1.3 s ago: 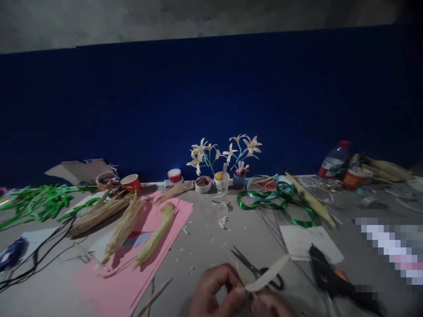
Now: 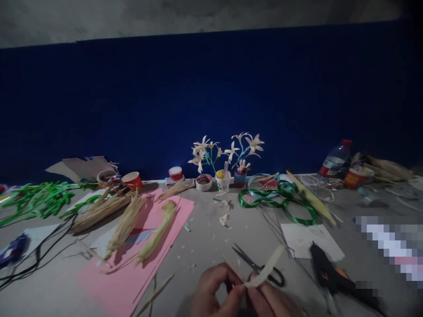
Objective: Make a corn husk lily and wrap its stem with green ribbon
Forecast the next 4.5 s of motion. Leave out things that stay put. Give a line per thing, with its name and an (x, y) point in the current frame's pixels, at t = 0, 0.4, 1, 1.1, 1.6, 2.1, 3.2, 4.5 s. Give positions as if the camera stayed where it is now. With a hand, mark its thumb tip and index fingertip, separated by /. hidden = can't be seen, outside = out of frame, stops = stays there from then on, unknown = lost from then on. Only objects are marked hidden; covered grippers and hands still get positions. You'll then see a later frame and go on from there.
pale corn husk petal strip: (266, 270) (252, 273) (253, 266) (252, 263) (251, 280) hidden (236, 265) (233, 265)
thin wooden skewer: hidden hidden (286, 240) (276, 232) (266, 231) stops
left hand: (242, 284)/(239, 297) (240, 293)/(237, 304) (228, 281)/(224, 288) (233, 280)/(227, 287) (243, 285)/(235, 296) (233, 266)/(244, 273) (223, 264)/(234, 267) (229, 278)/(237, 270)

